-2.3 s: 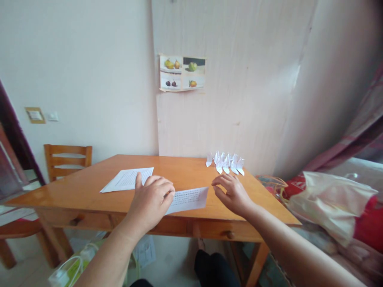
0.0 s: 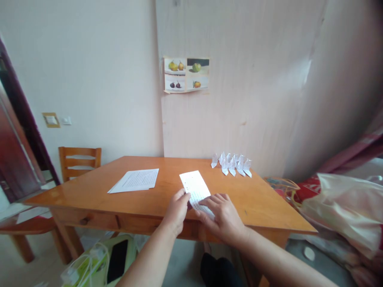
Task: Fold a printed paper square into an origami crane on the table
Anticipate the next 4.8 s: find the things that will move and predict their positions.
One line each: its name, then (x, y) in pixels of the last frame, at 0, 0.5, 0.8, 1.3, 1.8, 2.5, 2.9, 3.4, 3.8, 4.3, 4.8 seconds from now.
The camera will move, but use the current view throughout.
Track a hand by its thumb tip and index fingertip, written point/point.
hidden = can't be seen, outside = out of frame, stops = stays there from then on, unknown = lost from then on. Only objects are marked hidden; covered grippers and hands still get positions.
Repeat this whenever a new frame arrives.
folded printed paper square: (198, 194) (207, 196) (211, 192) (213, 196) (210, 200) (212, 200) (212, 199) (212, 199) (214, 202) (218, 201) (222, 199)
left hand: (195, 194)/(196, 191) (199, 188)/(201, 186) (203, 182)/(203, 179) (202, 179)/(204, 177) (200, 185)/(201, 177) (202, 193)/(203, 180) (203, 193)/(204, 177) (203, 193)/(204, 175) (206, 193)/(208, 177) (207, 181)/(208, 182) (201, 179)/(200, 179)
right hand: (199, 214)/(199, 208) (214, 190)/(212, 184) (217, 187)/(215, 179) (217, 186)/(215, 181) (216, 184)/(214, 178) (211, 193)/(208, 179) (212, 191)/(209, 177) (214, 180)/(213, 174) (215, 185)/(216, 186) (213, 178)/(214, 184) (213, 185)/(209, 186)

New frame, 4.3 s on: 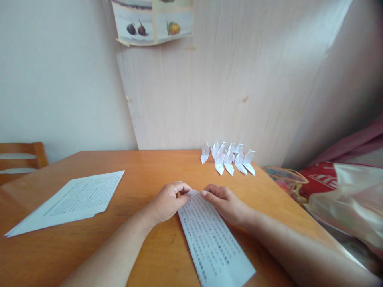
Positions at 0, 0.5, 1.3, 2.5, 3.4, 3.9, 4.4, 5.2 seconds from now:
folded printed paper square: (211, 238) (218, 231) (208, 230) (197, 221) (194, 205) (194, 190) (194, 191) (194, 194)
left hand: (192, 197)/(194, 198) (183, 191)/(181, 193) (189, 210)/(199, 206) (185, 211)/(197, 206) (183, 181)/(191, 188) (179, 176)/(184, 176) (179, 193)/(185, 187) (191, 202)/(199, 194)
right hand: (203, 193)/(204, 201) (203, 206)/(196, 205) (209, 197)/(203, 191) (229, 221)/(212, 213) (215, 212)/(212, 213) (211, 189)/(224, 202) (215, 201)/(214, 204) (212, 196)/(208, 191)

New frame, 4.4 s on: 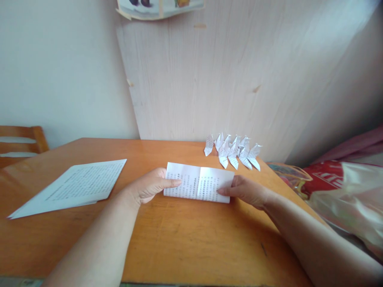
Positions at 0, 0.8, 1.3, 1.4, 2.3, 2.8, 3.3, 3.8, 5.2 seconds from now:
folded printed paper square: (199, 183) (198, 185) (198, 190) stops
left hand: (183, 184)/(189, 179) (195, 194)/(203, 186) (195, 202)/(204, 195) (194, 203)/(203, 193) (192, 206)/(201, 193) (195, 206)/(202, 193) (196, 207)/(202, 192) (196, 207)/(202, 193) (195, 215)/(203, 191)
right hand: (220, 194)/(218, 197) (217, 189)/(213, 183) (214, 201)/(207, 192) (212, 205)/(207, 196) (210, 207)/(205, 192) (211, 208)/(206, 191) (212, 209)/(206, 192) (212, 209)/(207, 191) (216, 242)/(210, 190)

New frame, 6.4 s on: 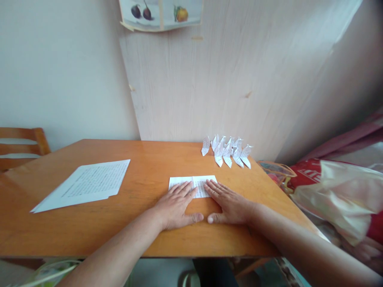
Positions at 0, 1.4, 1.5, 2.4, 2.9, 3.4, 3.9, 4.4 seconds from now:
right hand: (211, 225)/(206, 186) (221, 231)/(216, 195) (223, 227)/(218, 196) (199, 181)/(200, 171) (198, 181)/(199, 171) unknown

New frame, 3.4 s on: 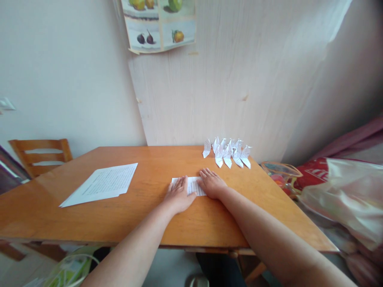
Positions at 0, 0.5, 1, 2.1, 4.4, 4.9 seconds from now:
left hand: (194, 192)/(186, 177) (183, 195)/(180, 178) (174, 195)/(175, 180) (184, 197)/(186, 193) (193, 196)/(196, 189) (194, 196)/(196, 189)

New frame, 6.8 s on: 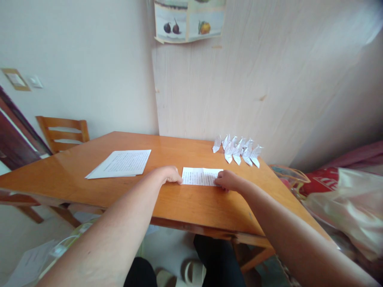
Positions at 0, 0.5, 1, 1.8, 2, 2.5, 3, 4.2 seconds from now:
folded printed paper square: (202, 177) (203, 176) (204, 176) (208, 177) (208, 177) (210, 176) (209, 174) (210, 171)
left hand: (181, 186)/(178, 184) (178, 183)/(177, 181) (187, 158)/(186, 160) (208, 183)/(206, 165) (208, 184)/(209, 165) (206, 172)/(209, 160) (204, 163)/(206, 164) (198, 167)/(202, 166)
right hand: (217, 184)/(218, 185) (218, 184)/(219, 185) (222, 165)/(224, 170) (221, 174)/(216, 165) (222, 171)/(217, 164) (223, 166)/(219, 157) (232, 151)/(220, 158) (230, 155)/(225, 159)

